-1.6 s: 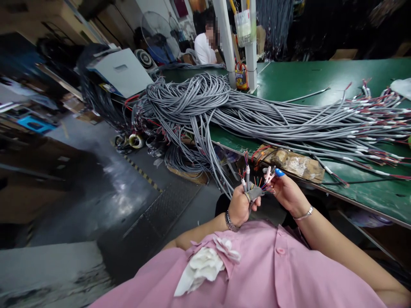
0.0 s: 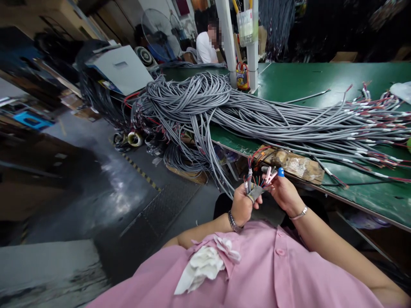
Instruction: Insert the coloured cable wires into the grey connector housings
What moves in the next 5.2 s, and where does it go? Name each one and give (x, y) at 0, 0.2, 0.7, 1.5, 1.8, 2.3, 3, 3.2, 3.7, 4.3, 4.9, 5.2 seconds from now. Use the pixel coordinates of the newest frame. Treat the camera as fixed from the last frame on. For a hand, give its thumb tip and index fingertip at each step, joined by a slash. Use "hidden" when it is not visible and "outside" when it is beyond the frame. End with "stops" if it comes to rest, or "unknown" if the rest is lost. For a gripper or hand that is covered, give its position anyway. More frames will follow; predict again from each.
bunch of grey cables with coloured wire ends: (249, 182) (251, 182) (253, 183) (252, 187) (259, 196) (248, 186) (245, 186) (246, 186) (243, 185) (252, 180) stops
left hand: (260, 188)/(258, 194) (260, 187)/(258, 192) (261, 189)/(259, 195) (259, 195)/(257, 201) (268, 204)/(264, 208) (260, 193)/(260, 200) (258, 195)/(259, 200) (258, 194)/(259, 200) (256, 193)/(257, 201) (264, 190)/(262, 194) (265, 194)/(264, 199) (266, 195)/(265, 202)
right hand: (279, 169)/(267, 174) (277, 168)/(267, 175) (276, 167)/(268, 172) (273, 182)/(266, 188) (261, 196)/(262, 198) (265, 193)/(262, 195) (259, 192)/(260, 195) (259, 191)/(260, 195) (276, 181)/(268, 188) (278, 171)/(268, 179) stops

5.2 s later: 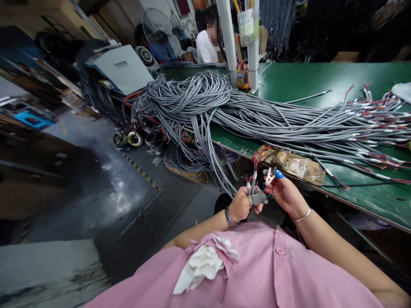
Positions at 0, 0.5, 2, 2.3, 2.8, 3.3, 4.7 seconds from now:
left hand: (266, 196)/(265, 203) (267, 190)/(266, 199) (266, 190)/(266, 198) (264, 192)/(264, 201) (263, 189)/(265, 197) (263, 191)/(262, 196) (260, 190)/(259, 195)

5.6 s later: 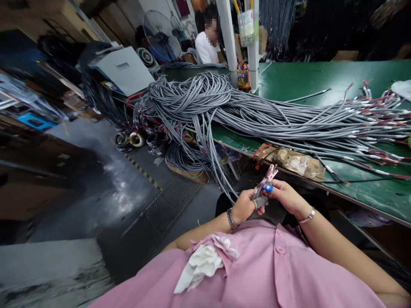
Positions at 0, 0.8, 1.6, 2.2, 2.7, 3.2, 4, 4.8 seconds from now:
bunch of grey cables with coloured wire ends: (257, 192) (246, 178) (254, 177) (252, 177) (255, 177) (251, 180) (255, 179) (261, 197)
left hand: (268, 198)/(266, 203) (260, 187)/(262, 194) (266, 185)/(269, 194) (265, 185)/(267, 194) (267, 184)/(268, 194) (265, 188)/(266, 196) (265, 185)/(264, 190) (271, 210)/(274, 206)
right hand: (265, 189)/(264, 191) (280, 174)/(273, 180) (282, 163)/(270, 170) (278, 169)/(273, 175) (280, 167)/(270, 171) (281, 167)/(271, 174) (281, 166)/(271, 170) (283, 196)/(279, 191)

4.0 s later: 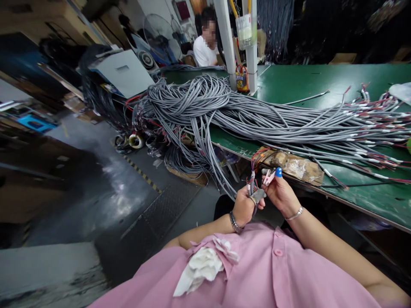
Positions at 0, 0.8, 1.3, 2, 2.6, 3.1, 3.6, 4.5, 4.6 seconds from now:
bunch of grey cables with coloured wire ends: (252, 184) (258, 201) (252, 212) (254, 201) (254, 201) (242, 191) (251, 194) (248, 188) (249, 187)
left hand: (262, 190)/(261, 195) (268, 216)/(271, 211) (251, 206)/(263, 205) (264, 207)/(261, 204) (266, 209)/(261, 212) (254, 193)/(253, 198) (264, 199)/(259, 207) (262, 197)/(258, 200) (263, 195)/(260, 198)
right hand: (278, 170)/(268, 174) (281, 201)/(277, 195) (272, 216)/(270, 212) (267, 206)/(268, 204) (262, 202)/(263, 202) (262, 202)/(265, 205) (261, 196)/(261, 195) (280, 175)/(269, 182) (276, 174)/(266, 181)

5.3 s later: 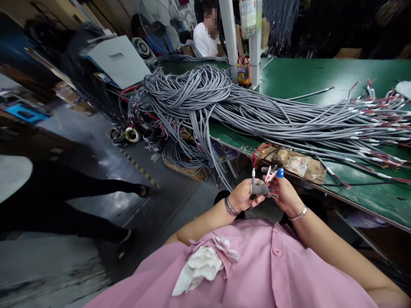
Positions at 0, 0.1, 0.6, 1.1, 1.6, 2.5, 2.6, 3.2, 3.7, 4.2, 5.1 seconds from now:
bunch of grey cables with coloured wire ends: (253, 181) (254, 181) (255, 181) (256, 181) (255, 184) (246, 186) (247, 184) (253, 181) (251, 187) stops
left hand: (266, 188)/(264, 190) (266, 188)/(264, 191) (267, 191)/(264, 193) (267, 191)/(265, 192) (267, 196)/(265, 197) (260, 197)/(256, 200) (261, 194)/(258, 197) (266, 190)/(264, 193) (266, 196)/(261, 198) (267, 189)/(262, 193) (267, 192)/(260, 197)

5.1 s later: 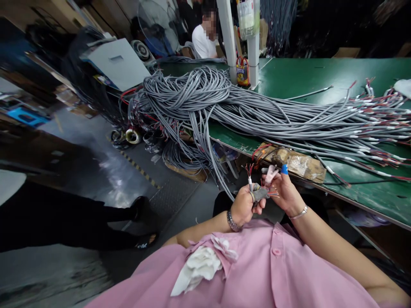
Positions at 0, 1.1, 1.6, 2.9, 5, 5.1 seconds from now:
bunch of grey cables with coloured wire ends: (250, 185) (249, 185) (253, 193) (245, 188) (251, 186) (250, 186)
left hand: (267, 192)/(261, 197) (264, 190)/(259, 195) (268, 198)/(262, 206) (261, 192)/(259, 199) (265, 188)/(264, 194) (264, 189)/(263, 195)
right hand: (285, 166)/(269, 174) (283, 166)/(270, 173) (269, 190)/(269, 193) (278, 178)/(273, 185) unknown

